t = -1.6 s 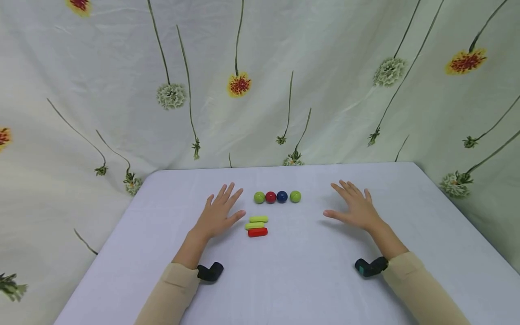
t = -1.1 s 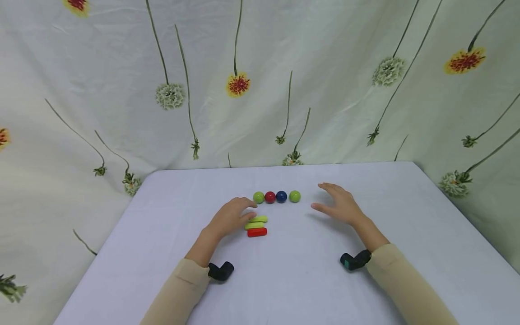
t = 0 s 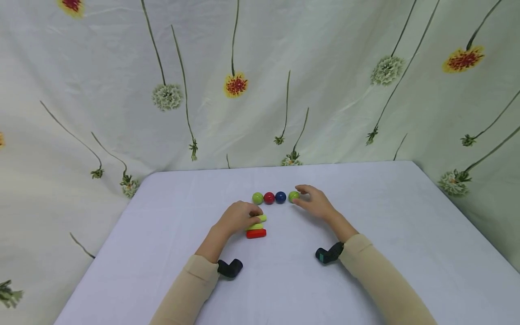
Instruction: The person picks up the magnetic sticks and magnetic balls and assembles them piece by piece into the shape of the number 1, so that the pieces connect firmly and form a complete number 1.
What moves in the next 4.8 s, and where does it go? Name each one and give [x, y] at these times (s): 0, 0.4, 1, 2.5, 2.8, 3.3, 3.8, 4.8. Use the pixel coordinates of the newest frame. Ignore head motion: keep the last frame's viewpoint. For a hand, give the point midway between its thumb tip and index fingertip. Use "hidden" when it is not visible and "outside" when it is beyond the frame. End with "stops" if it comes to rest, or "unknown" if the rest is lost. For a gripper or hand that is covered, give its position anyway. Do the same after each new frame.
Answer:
green magnetic ball: [293, 197] [294, 196] [294, 196] [306, 195] [307, 195] [308, 194] [309, 197] [310, 199]
yellow-green magnetic stick: [259, 218] [260, 217] [264, 212] [297, 219] [303, 220] [307, 221] [311, 220] [312, 217]
left hand: [252, 218] [253, 218] [257, 212] [287, 213] [293, 214] [296, 215] [300, 214] [302, 211]
right hand: [284, 192] [282, 193] [283, 195] [295, 193] [296, 193] [296, 193] [298, 195] [300, 197]

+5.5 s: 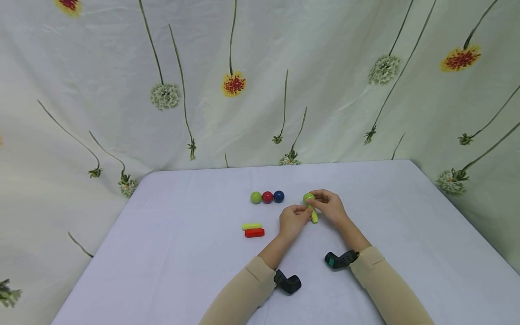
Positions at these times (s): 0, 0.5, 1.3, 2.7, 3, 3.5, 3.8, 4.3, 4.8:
left hand: [300, 209] [298, 209] [296, 210] [240, 188] [238, 190] [242, 193] [245, 193] stops
right hand: [297, 197] [298, 197] [298, 199] [305, 201] [305, 205] [304, 209] stops

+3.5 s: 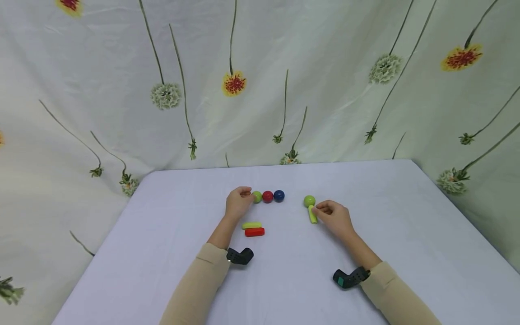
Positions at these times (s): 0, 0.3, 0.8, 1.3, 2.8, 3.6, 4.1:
green magnetic ball: [257, 197] [257, 197] [257, 196] [256, 196] [307, 227] [313, 229] [312, 226]
left hand: [243, 192] [245, 193] [247, 194] [247, 195] [299, 227] [305, 229] [304, 228]

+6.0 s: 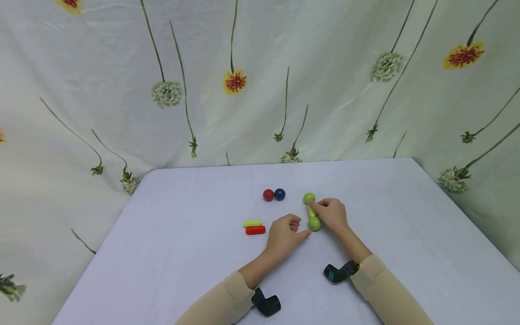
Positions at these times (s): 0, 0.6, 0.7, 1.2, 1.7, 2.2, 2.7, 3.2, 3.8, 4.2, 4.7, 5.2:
yellow-green magnetic stick: [253, 223] [253, 223] [253, 223] [253, 223] [253, 223] [253, 223] [253, 223] [248, 221] [242, 214] [246, 208] [269, 218] [291, 231]
left hand: [296, 226] [280, 223] [276, 221] [256, 214] [244, 217] [243, 220] [242, 221] [239, 220] [232, 214] [236, 208] [260, 218] [282, 231]
right hand: [303, 205] [307, 207] [307, 208] [307, 213] [306, 217] stops

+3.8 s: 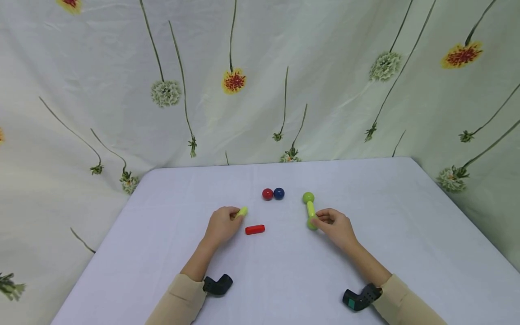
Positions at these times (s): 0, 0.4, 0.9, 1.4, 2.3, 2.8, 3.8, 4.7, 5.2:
yellow-green magnetic stick: [241, 213] [245, 207] [268, 217] [289, 230] [313, 243] [315, 242] [316, 240] stops
left hand: [231, 213] [236, 207] [259, 218] [281, 230] [303, 243] [306, 244] [308, 241] stops

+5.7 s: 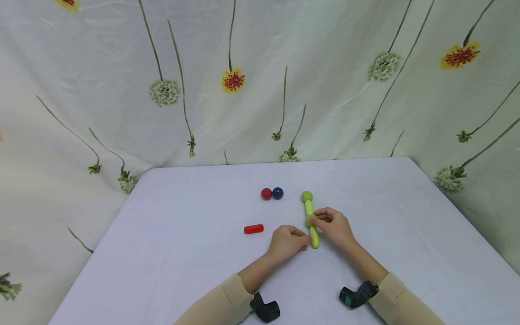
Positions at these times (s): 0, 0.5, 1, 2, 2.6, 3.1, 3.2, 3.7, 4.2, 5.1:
yellow-green magnetic stick: [309, 209] [309, 209] [309, 209] [309, 209] [308, 208] [309, 207] [308, 206] [306, 203] [306, 201] [305, 198]
green magnetic ball: [310, 221] [310, 221] [310, 221] [310, 221] [311, 221] [311, 220] [311, 220] [310, 215] [309, 212] [307, 210]
yellow-green magnetic stick: [314, 237] [314, 237] [314, 237] [314, 237] [313, 237] [313, 236] [313, 235] [312, 231] [311, 228] [310, 224]
red magnetic ball: [266, 193] [266, 193] [266, 193] [266, 193] [266, 193] [265, 194] [264, 194] [273, 204] [290, 226] [300, 240]
left hand: [299, 238] [289, 232] [278, 217] [253, 189] [257, 191] [256, 193] [256, 193] [265, 204] [282, 227] [292, 240]
right hand: [301, 216] [303, 216] [306, 218] [305, 224] [305, 229] [304, 229] [304, 229] [303, 224] [302, 220] [300, 217]

